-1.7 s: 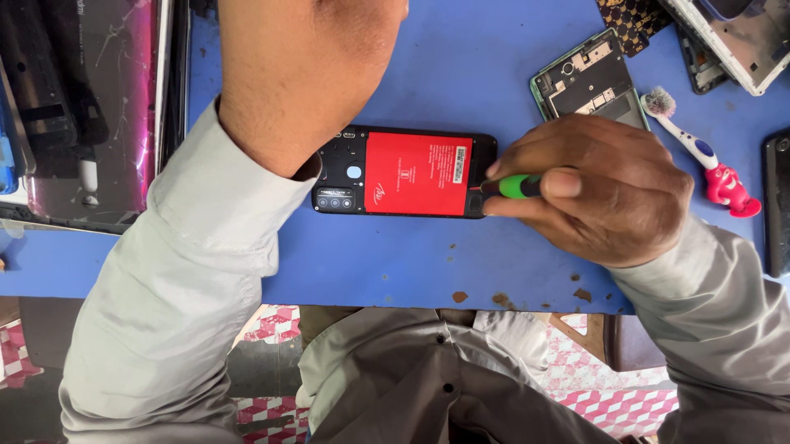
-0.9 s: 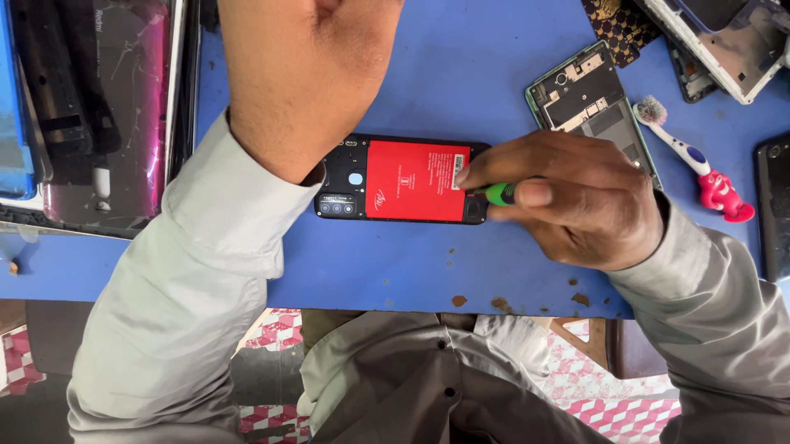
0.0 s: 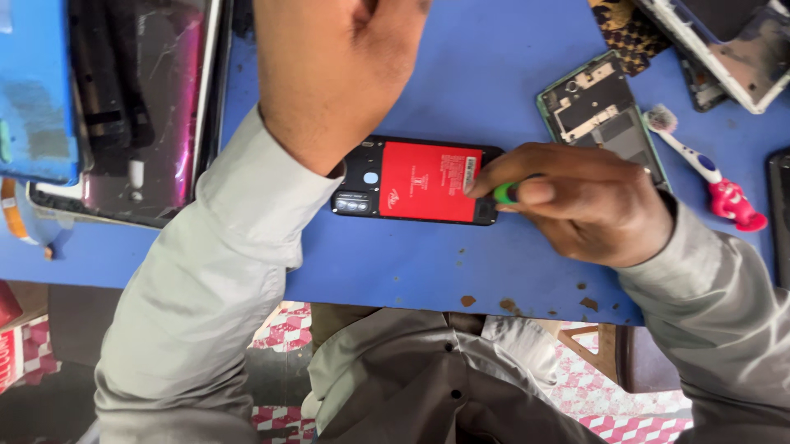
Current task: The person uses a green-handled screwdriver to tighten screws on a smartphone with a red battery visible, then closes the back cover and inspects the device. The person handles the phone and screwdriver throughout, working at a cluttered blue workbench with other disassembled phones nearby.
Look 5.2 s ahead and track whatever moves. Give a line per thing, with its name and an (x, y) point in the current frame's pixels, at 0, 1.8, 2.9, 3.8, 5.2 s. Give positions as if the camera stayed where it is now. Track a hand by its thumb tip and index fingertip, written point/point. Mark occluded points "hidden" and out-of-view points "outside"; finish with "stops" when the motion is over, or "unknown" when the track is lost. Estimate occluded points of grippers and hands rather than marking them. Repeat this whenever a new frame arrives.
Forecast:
green-handled screwdriver: (507, 194) (495, 202) (630, 125) outside (715, 84)
left hand: outside/(381, 23) outside/(379, 18) outside outside (481, 1)/outside
right hand: (502, 200)/(498, 181) (488, 219)/(487, 196) (588, 149)/(751, 71) outside (685, 102)/(715, 53)

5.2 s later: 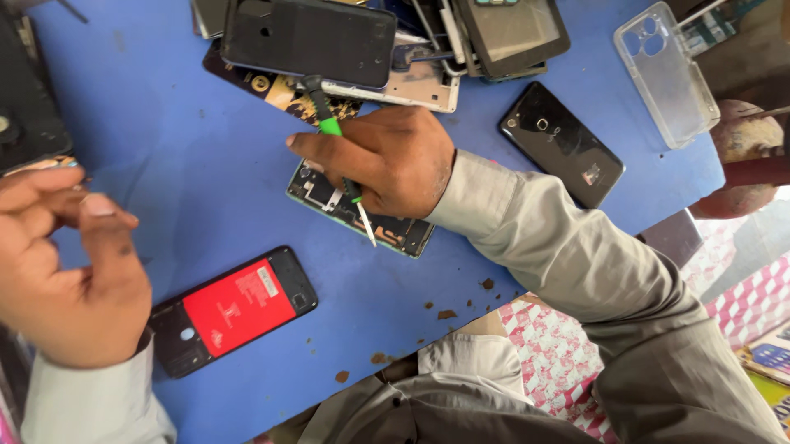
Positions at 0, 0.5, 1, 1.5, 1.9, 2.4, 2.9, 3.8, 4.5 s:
black smartphone with red battery: (232, 311) (232, 311) (232, 311) (263, 301) (266, 283) (259, 270) (260, 271) (260, 248) (299, 260)
green-handled screwdriver: (338, 150) (390, 233) (510, 422) (324, 241) (280, 228) (268, 247) (265, 257) (308, 195) (314, 248)

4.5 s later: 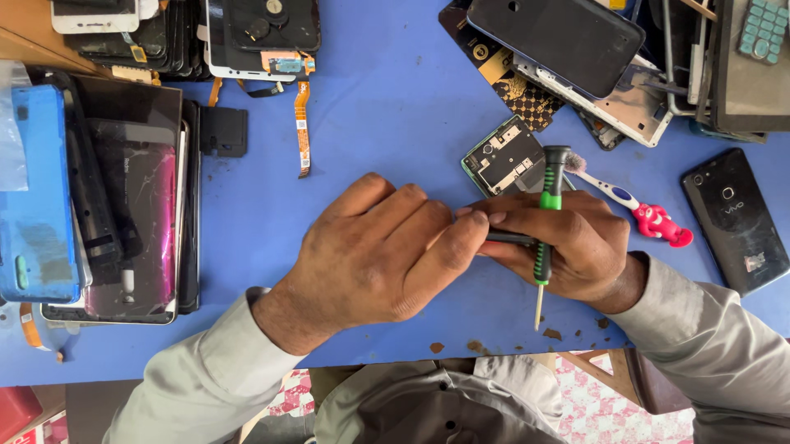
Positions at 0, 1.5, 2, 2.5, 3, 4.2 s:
black smartphone with red battery: (451, 228) (467, 156) (476, 145) (451, 170) (418, 189) (371, 138)
green-handled screwdriver: (547, 228) (612, 182) (620, 170) (579, 187) (544, 221) (561, 108)
left hand: (466, 231)/(480, 203) (428, 169)/(415, 132) (437, 182)/(422, 111) (450, 249)/(443, 120) (474, 249)/(434, 87) (391, 172)/(394, 86)
right hand: (473, 251)/(507, 215) (538, 180)/(568, 169) (552, 165)/(573, 158) (526, 182)/(528, 169) (500, 213)/(491, 198) (545, 135)/(571, 127)

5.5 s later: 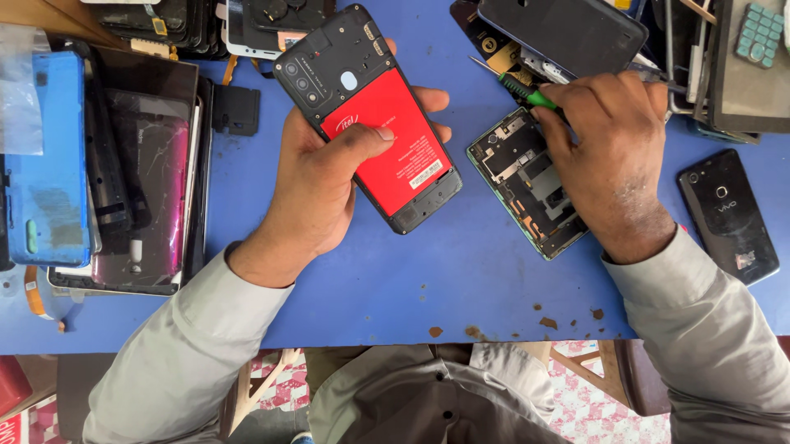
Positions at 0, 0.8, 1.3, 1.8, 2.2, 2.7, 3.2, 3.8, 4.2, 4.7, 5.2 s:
black smartphone with red battery: (370, 121) (368, 140) (383, 146) (420, 148) (422, 152) (420, 157) (413, 142) (417, 127) (463, 156) (492, 169) (498, 163)
purple phone back cover with dark inside: (562, 30) (559, 43) (591, 38) (490, 136) (453, 132) (437, 139) (420, 137) (419, 123) (452, 159) (479, 184) (494, 203)
left hand: (380, 132)/(392, 48) (382, 151)/(402, 98) (395, 157)/(415, 110) (437, 164)/(451, 115) (447, 200)/(469, 122) (439, 188)/(452, 122) (416, 146)/(417, 57) (422, 169)/(408, 44) (422, 191)/(407, 124) (414, 163)/(415, 149) (452, 228)/(461, 187)
right hand: (545, 116)/(551, 100) (575, 92)/(619, 40) (605, 92)/(660, 37) (531, 168)/(531, 163) (471, 244)/(489, 179) (464, 256)/(468, 180) (450, 256)/(442, 200) (516, 176)/(503, 137) (548, 156)/(549, 140) (536, 188)/(551, 152) (548, 169)/(564, 152)

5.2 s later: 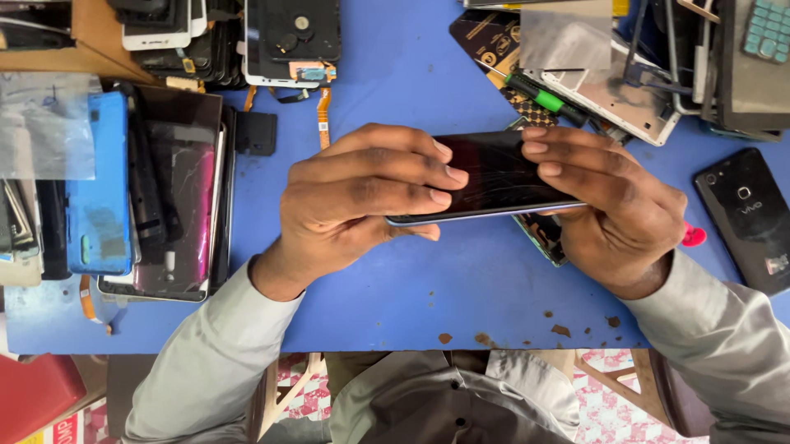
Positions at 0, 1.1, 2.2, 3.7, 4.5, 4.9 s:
black smartphone with red battery: (481, 175) (478, 174) (465, 191) (488, 186) (501, 187) (500, 180)
purple phone back cover with dark inside: (484, 213) (474, 207) (465, 189) (488, 182) (501, 182) (500, 174)
left hand: (441, 238)/(443, 199) (433, 213)/(428, 189) (388, 141)/(413, 145) (425, 196)/(430, 168) (440, 209)/(441, 176) (439, 226)/(430, 166)
right hand: (533, 179)/(547, 163) (539, 226)/(546, 179) (494, 229)/(510, 194) (574, 208)/(538, 159) (539, 174)/(542, 164) (557, 175)/(565, 152)

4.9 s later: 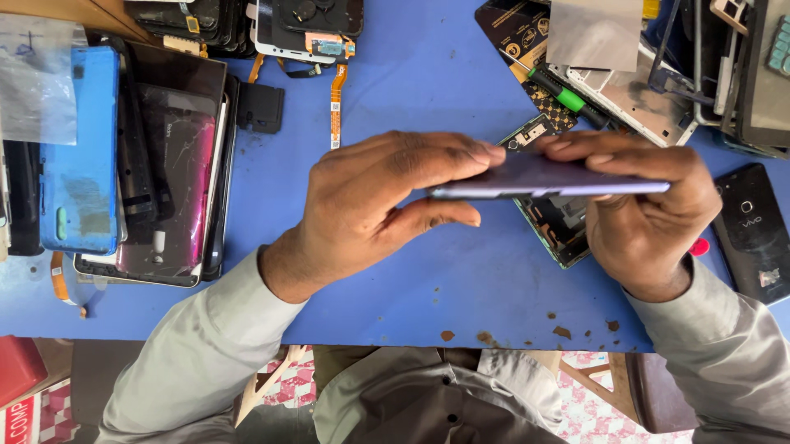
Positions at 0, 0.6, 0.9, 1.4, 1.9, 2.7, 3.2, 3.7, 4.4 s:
black smartphone with red battery: (543, 183) (545, 167) (540, 127) (516, 125) (436, 174) (443, 168) (308, 175) (295, 196) (294, 180)
purple phone back cover with dark inside: (543, 176) (545, 163) (560, 95) hidden hidden hidden hidden hidden hidden
left hand: (475, 227)/(478, 163) (449, 168)/(458, 135) (468, 167)/(460, 95) (436, 137)/(437, 104) (404, 94)/(413, 82) (421, 65)/(419, 57) (312, 71)/(311, 70) (310, 99)/(309, 98) (285, 98)/(288, 88)
right hand: (599, 182)/(608, 158) (593, 178)/(603, 154) (620, 154)/(610, 146) (587, 155)/(590, 158) (527, 221)/(503, 192) (514, 159)/(511, 147) (557, 168)/(560, 146) (561, 185)/(558, 175) (536, 185)/(546, 162)

